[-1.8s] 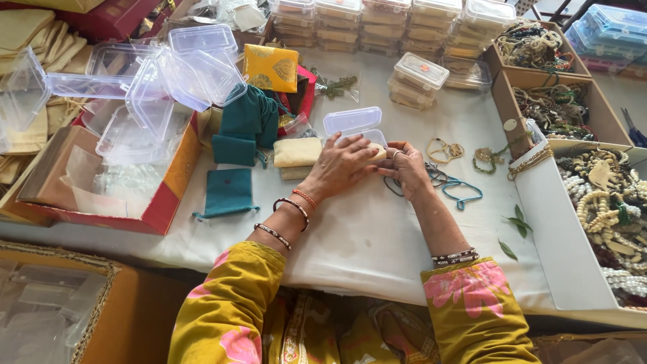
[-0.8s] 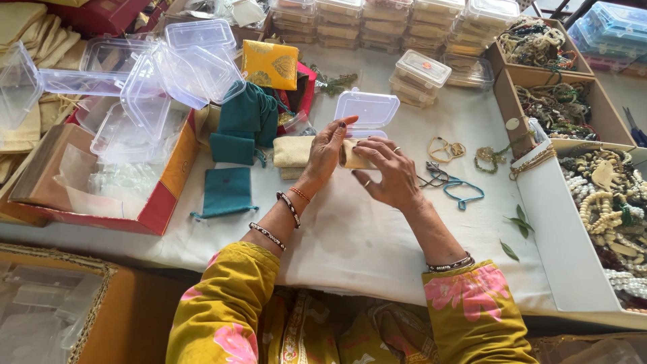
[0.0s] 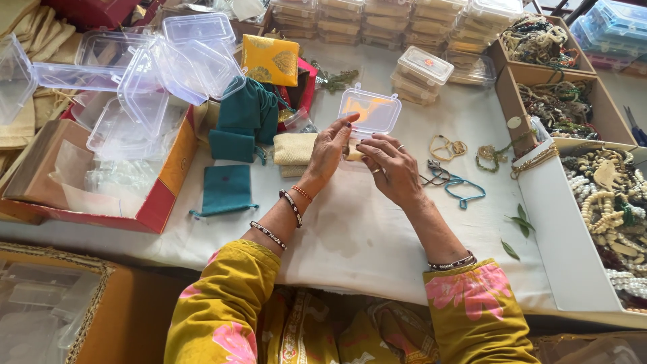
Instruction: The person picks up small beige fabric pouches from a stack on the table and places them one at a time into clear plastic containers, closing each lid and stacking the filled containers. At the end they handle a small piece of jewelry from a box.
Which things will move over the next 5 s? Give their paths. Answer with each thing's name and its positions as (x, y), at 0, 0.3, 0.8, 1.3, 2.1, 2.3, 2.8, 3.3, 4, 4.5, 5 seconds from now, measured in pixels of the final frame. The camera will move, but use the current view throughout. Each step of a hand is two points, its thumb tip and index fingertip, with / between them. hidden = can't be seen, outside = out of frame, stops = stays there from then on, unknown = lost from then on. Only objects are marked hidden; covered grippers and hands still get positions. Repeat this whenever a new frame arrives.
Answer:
beige fabric pouch: (360, 151) (369, 142) (368, 148) (368, 147) (369, 147) (370, 146) (371, 145) (385, 148) (374, 151) (373, 142) (369, 141)
clear plastic hinged container: (366, 136) (363, 133) (371, 140) (369, 139) (370, 141) (372, 141) (371, 143) (384, 147) (375, 146) (373, 136) (369, 137)
left hand: (349, 126)/(358, 113) (358, 144)/(352, 102) (353, 153)/(365, 107) (355, 141)/(354, 103) (346, 122)/(350, 110) (344, 124)/(358, 115) (354, 149)/(361, 120) (376, 162)/(377, 136) (366, 136)/(367, 127) (362, 133)/(357, 106) (348, 135)/(356, 111)
right hand: (364, 158)/(360, 147) (390, 147)/(385, 135) (382, 156)/(386, 131) (386, 154)/(391, 129) (388, 150)/(392, 129) (425, 126)/(392, 127) (403, 140)/(396, 129) (412, 134)/(396, 133) (407, 131)/(391, 124) (400, 136)/(399, 121) (392, 143)/(392, 128)

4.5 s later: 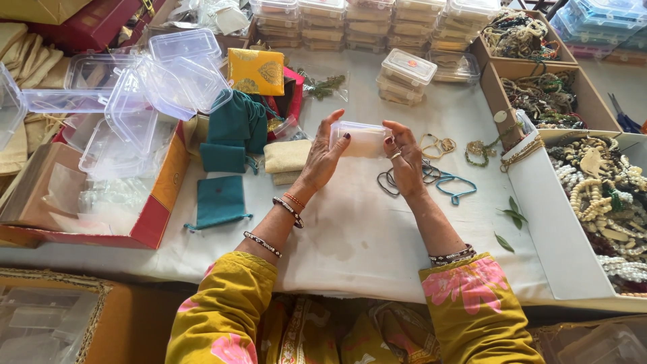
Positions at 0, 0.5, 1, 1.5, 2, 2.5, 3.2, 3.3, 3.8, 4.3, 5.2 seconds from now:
beige fabric pouch: (361, 145) (356, 145) (365, 150) (362, 145) (358, 145) (362, 146) (361, 142) (360, 140) (358, 142) (400, 114) (413, 61)
clear plastic hinged container: (361, 140) (356, 141) (364, 144) (362, 141) (358, 142) (362, 143) (361, 138) (360, 137) (358, 141) (400, 113) (414, 58)
left hand: (349, 137)/(343, 111) (336, 139)/(343, 116) (346, 151)/(346, 114) (345, 145)/(341, 116) (340, 138)/(338, 116) (348, 136)/(352, 126) (341, 130)/(342, 107) (335, 128)/(337, 109) (346, 145)/(338, 115) (367, 172)/(371, 142) (362, 189)/(368, 171)
right hand: (387, 138)/(385, 123) (379, 145)/(378, 130) (393, 146)/(386, 133) (396, 143)/(386, 128) (374, 148)/(377, 129) (383, 143)/(383, 123) (382, 141)/(383, 126) (376, 150)/(381, 129) (393, 131)/(390, 125) (423, 123)/(426, 114) (441, 75)/(442, 82)

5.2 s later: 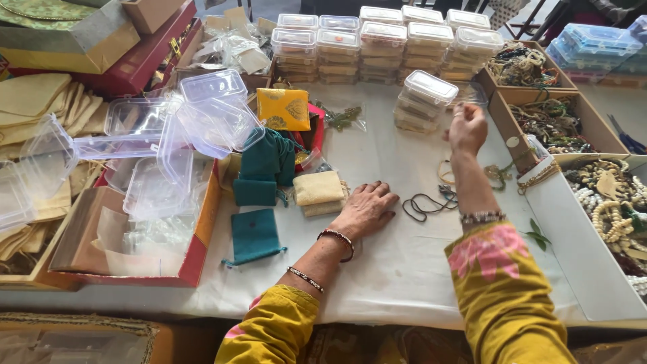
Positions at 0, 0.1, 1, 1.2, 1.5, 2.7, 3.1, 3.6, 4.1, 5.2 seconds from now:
beige fabric pouch: (318, 187) (318, 187) (318, 187) (340, 193) (339, 163) (391, 165) (417, 151) (397, 190) (424, 171) (407, 157)
clear plastic hinged container: (207, 125) (207, 125) (207, 125) (207, 125) (207, 125) (293, 111) (381, 181) (384, 196) (421, 160) (378, 163)
left hand: (392, 216)/(396, 199) (392, 216)/(395, 199) (335, 169)/(330, 167) (342, 200)/(339, 178) (340, 158)/(340, 151) (276, 133)/(272, 115) (359, 175)/(369, 157) (357, 152)/(372, 154) (413, 217)/(399, 155) (354, 154)/(365, 155)
right hand: (460, 103)/(460, 109) (450, 123)/(449, 122) (413, 167)/(415, 166) (413, 166)/(415, 165) (405, 167)/(407, 166) (391, 169)/(389, 161) (417, 162)/(437, 135) (391, 182)/(385, 171) (411, 166)/(413, 154) (421, 164)/(423, 146)

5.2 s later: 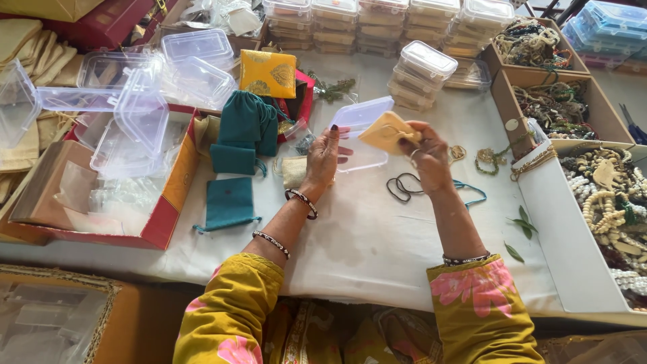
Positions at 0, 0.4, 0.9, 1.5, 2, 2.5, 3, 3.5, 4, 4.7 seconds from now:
beige fabric pouch: (388, 133) (373, 164) (370, 162) (370, 160) (355, 133) (348, 127) (357, 136) (367, 153) (362, 146) (359, 142)
clear plastic hinged container: (361, 140) (375, 150) (374, 151) (372, 152) (349, 126) (342, 121) (351, 127) (368, 145) (364, 140) (360, 137)
left hand: (335, 128)/(349, 130) (355, 137)/(366, 143) (363, 149)/(364, 139) (361, 148)/(363, 134) (331, 129)/(331, 114) (324, 124)/(322, 110) (332, 129)/(331, 114) (348, 139)/(352, 123) (358, 148)/(348, 121) (355, 146)/(345, 120)
right hand: (404, 143)/(408, 124) (380, 159)/(384, 148) (376, 154)/(379, 144) (382, 146)/(384, 141) (381, 153)/(373, 145) (428, 132)/(425, 136) (447, 133)/(448, 125) (389, 145)/(383, 140) (391, 140)/(386, 140) (403, 135)/(397, 135)

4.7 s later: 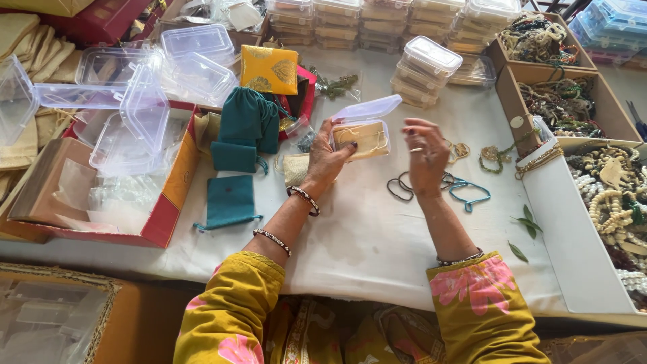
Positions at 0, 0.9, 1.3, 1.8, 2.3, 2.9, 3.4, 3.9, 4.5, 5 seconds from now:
beige fabric pouch: (360, 140) (355, 136) (364, 136) (368, 139) (368, 143) (375, 149) (372, 149) (370, 152) (356, 143) (388, 129)
clear plastic hinged container: (361, 134) (356, 133) (364, 133) (368, 136) (368, 139) (375, 146) (372, 144) (370, 148) (356, 141) (388, 128)
left hand: (356, 144)/(346, 117) (316, 115)/(344, 113) (333, 122)/(341, 104) (349, 128)/(355, 120) (350, 127)/(355, 115) (371, 144)/(367, 131) (361, 137)/(365, 128) (356, 134)/(362, 132) (339, 131)/(342, 114) (367, 147)/(352, 113)
right hand: (405, 133)/(398, 132) (381, 146)/(387, 122) (393, 138)/(393, 125) (402, 133)/(397, 123) (389, 140)/(393, 127) (385, 147)/(388, 127) (381, 146)/(387, 129) (381, 146)/(383, 129) (365, 162)/(376, 139) (409, 131)/(404, 126)

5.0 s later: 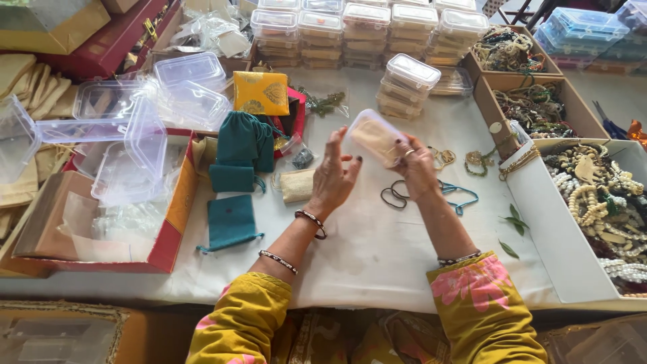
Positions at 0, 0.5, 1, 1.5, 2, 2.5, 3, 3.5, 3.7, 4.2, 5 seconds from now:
beige fabric pouch: (378, 140) (445, 69) (416, 60) stops
clear plastic hinged container: (378, 139) (445, 69) (416, 58) stops
beige fabric pouch: (299, 185) (299, 185) (299, 185) (299, 185) (299, 185) (315, 181) (361, 170) (371, 162) (374, 163) (376, 166) (388, 156)
clear plastic hinged container: (196, 105) (196, 105) (196, 105) (196, 105) (196, 105) (196, 105) (196, 105) (196, 105) (196, 105) (200, 99) (358, 116)
left hand: (359, 159)/(342, 127) (370, 187)/(374, 163) (369, 189)/(374, 166) (367, 186)/(372, 168) (333, 164)/(334, 162) (325, 173)/(320, 168) (358, 160)/(353, 149) (299, 129)/(299, 119) (251, 119)/(250, 108) (223, 105)/(195, 84) (325, 120)/(331, 106)
right hand: (398, 141)/(393, 136) (471, 82)/(475, 73) (444, 58)/(442, 60) (385, 149)/(384, 145) (372, 166)/(374, 166) (371, 167)/(372, 164) (361, 172)/(359, 160) (372, 157)/(370, 150) (373, 157)/(371, 150) (369, 160)/(369, 153) (381, 151)/(382, 140)

